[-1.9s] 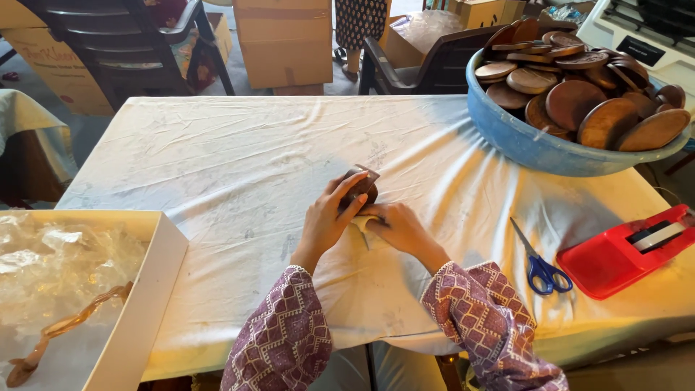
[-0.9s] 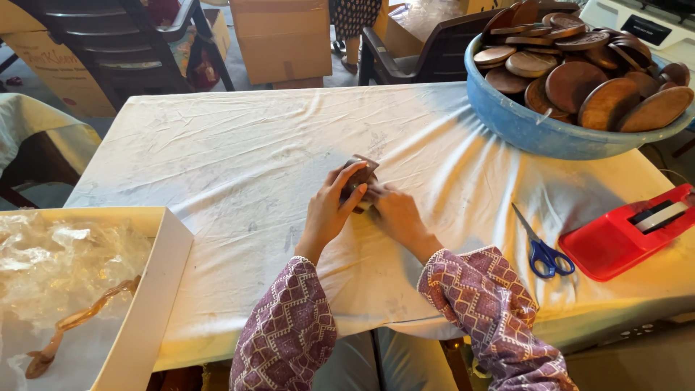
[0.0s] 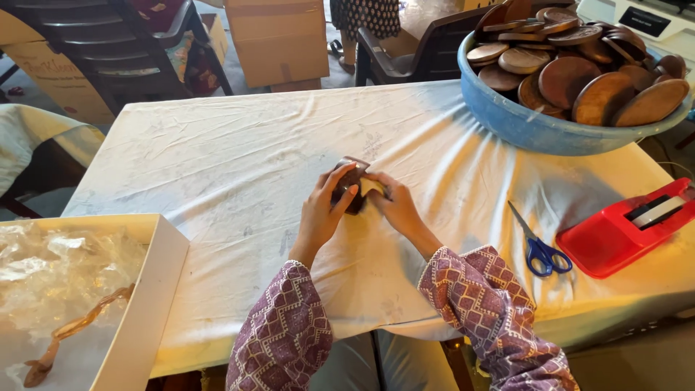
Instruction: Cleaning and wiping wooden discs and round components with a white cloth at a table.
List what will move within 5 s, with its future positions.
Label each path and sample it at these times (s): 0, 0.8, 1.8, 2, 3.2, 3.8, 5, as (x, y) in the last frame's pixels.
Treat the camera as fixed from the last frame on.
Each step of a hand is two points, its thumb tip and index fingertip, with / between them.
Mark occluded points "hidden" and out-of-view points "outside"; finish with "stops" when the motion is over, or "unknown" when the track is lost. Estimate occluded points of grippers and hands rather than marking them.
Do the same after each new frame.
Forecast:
curved wooden coaster holder: (351, 185) (349, 184) (351, 182) (350, 186) (357, 195) (364, 193) (353, 192)
white wiping cloth: (370, 190) (357, 202) (364, 209) (373, 186) (359, 198) (364, 213) (354, 198)
right hand: (369, 199)/(361, 180) (362, 207)/(358, 182) (362, 199)/(356, 194) (374, 180)/(369, 175) (362, 196)/(354, 183) (360, 212)/(360, 207) (363, 201)/(356, 194)

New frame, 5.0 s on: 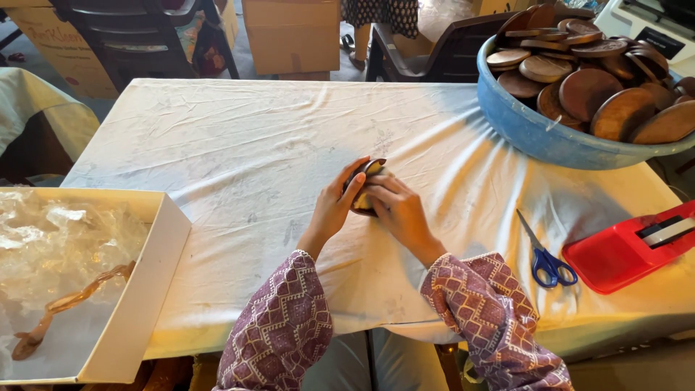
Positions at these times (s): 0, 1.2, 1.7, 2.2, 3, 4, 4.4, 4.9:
white wiping cloth: (365, 193) (383, 185) (373, 203) (385, 185) (374, 199) (373, 202) (374, 208) (379, 188)
right hand: (374, 197)/(367, 189) (384, 183)/(382, 178) (374, 200)/(370, 186) (388, 200)/(381, 197) (381, 204)/(383, 196) (378, 198)/(373, 190) (381, 203)/(377, 201) (386, 191)/(381, 177)

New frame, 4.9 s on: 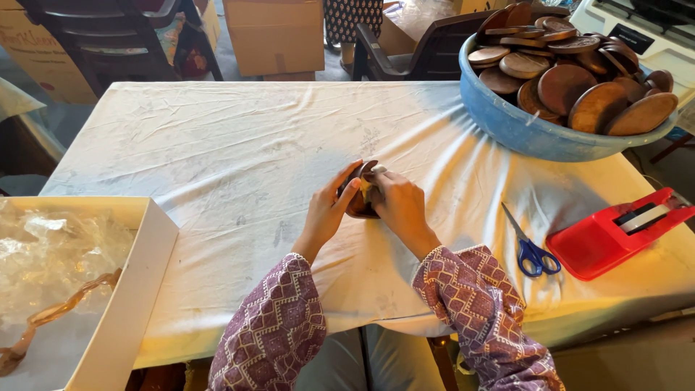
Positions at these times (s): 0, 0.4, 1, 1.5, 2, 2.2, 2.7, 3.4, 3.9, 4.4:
curved wooden coaster holder: (362, 189) (362, 189) (359, 192) (242, 174) (236, 175) (225, 182) stops
white wiping cloth: (368, 187) (365, 197) (383, 193) (390, 182) (384, 186) (379, 190) (368, 188) (371, 210) (367, 207) (375, 206)
left hand: (358, 182)/(358, 162) (361, 181)/(361, 161) (352, 180)/(355, 164) (225, 180)/(212, 181) (240, 172)/(203, 173) (330, 168)/(327, 161) (352, 173)/(352, 184) (367, 204)/(368, 199) (363, 202)/(364, 196) (366, 200)/(366, 191)
right hand: (375, 190)/(370, 176) (368, 201)/(373, 194) (388, 181)/(381, 179) (402, 173)/(397, 172) (394, 176)/(387, 175) (389, 176)/(381, 175) (377, 181)/(372, 172) (386, 175)/(402, 147) (465, 143)/(473, 122) (549, 53)/(552, 53)

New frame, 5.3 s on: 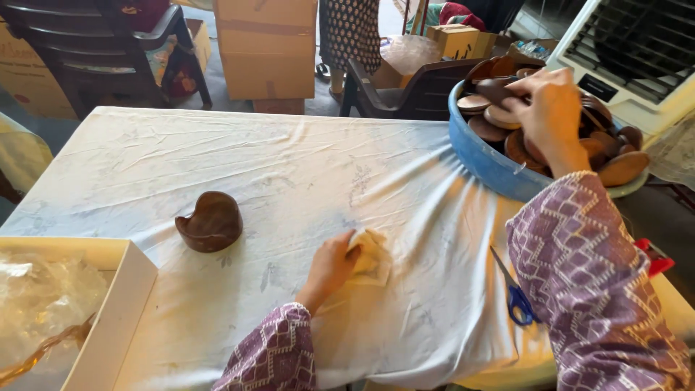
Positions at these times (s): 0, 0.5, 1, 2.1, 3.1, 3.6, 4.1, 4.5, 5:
white wiping cloth: (369, 256) (332, 233) (342, 232) (341, 233) (340, 241) (341, 240) (338, 240) (338, 238) (330, 232)
carved wooden disc: (498, 91) (393, 264) stops
carved wooden disc: (566, 106) (566, 106) (566, 106) (548, 104) (478, 173) (439, 269) stops
left hand: (359, 246)/(357, 234) (321, 227)/(318, 218) (331, 226)/(329, 218) (334, 228)/(335, 223) (331, 234)/(332, 229) (331, 233)/(331, 228) (330, 232)/(331, 228) (328, 231)/(329, 225) (321, 226)/(321, 220)
right hand: (506, 105)/(508, 95) (408, 296)/(397, 281) (455, 224)/(444, 213) (563, 111)/(567, 108) (499, 173)/(492, 166) (461, 233)/(467, 230) (490, 139)/(509, 120) (507, 146)/(514, 136) (440, 165)/(442, 160)

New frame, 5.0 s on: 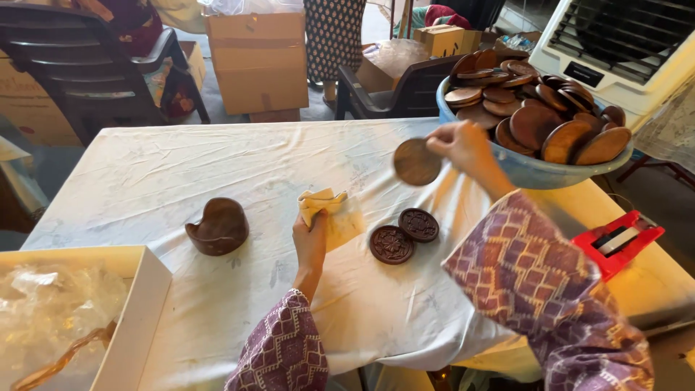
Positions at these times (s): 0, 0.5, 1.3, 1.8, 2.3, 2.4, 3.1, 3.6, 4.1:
white wiping cloth: (331, 215) (318, 212) (432, 163) (420, 174) (408, 189) (408, 183) (407, 189) (406, 187) (376, 202)
lighter carved wooden disc: (417, 162) (357, 218) (354, 216) (361, 206) (354, 201) (355, 199) (336, 193) (337, 204) (359, 216)
left hand: (322, 210)/(321, 205) (305, 208)/(307, 202) (363, 213)/(332, 201) (341, 201)/(352, 198) (310, 194)/(338, 178) (312, 195)/(343, 180) (283, 195)/(324, 176) (303, 197)/(324, 172) (334, 197)/(363, 192)
right hand: (429, 144)/(431, 140) (367, 194)/(368, 185) (446, 171)/(439, 166) (420, 187)/(425, 174) (406, 189)/(394, 179) (406, 191)/(393, 181) (410, 190)/(410, 173) (417, 186)/(410, 173) (380, 198)/(375, 185)

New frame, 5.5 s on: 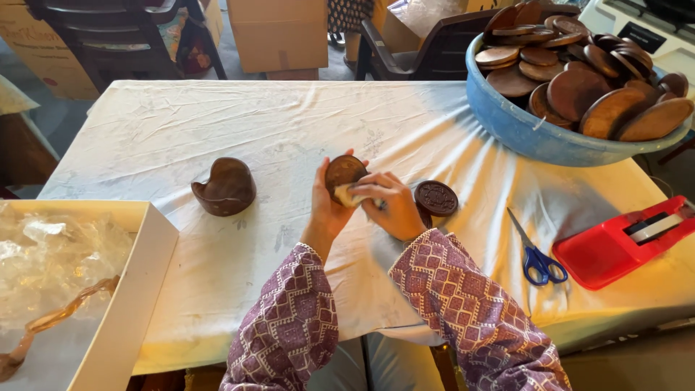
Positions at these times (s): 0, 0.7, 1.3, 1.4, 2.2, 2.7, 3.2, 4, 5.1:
white wiping cloth: (352, 194) (361, 177) (359, 184) (352, 196) (360, 185) (353, 193) (348, 209) (357, 187) (356, 185)
lighter carved wooden disc: (346, 179) (353, 187) (355, 191) (357, 188) (345, 185) (343, 184) (344, 184) (345, 191) (351, 194)
left hand: (327, 158)/(354, 151) (336, 162)/(361, 158) (339, 165)/(366, 163) (340, 167)/(369, 165) (328, 164)/(356, 159) (323, 162)/(352, 158) (327, 162)/(356, 160) (331, 167)/(357, 165) (336, 167)/(361, 168)
right hand: (362, 200)/(351, 190) (370, 187)/(362, 170) (370, 190)/(360, 171) (361, 198)/(351, 180) (366, 195)/(357, 179) (359, 201)/(350, 188) (354, 210)/(346, 195) (360, 190)/(361, 177) (364, 193)/(362, 180)

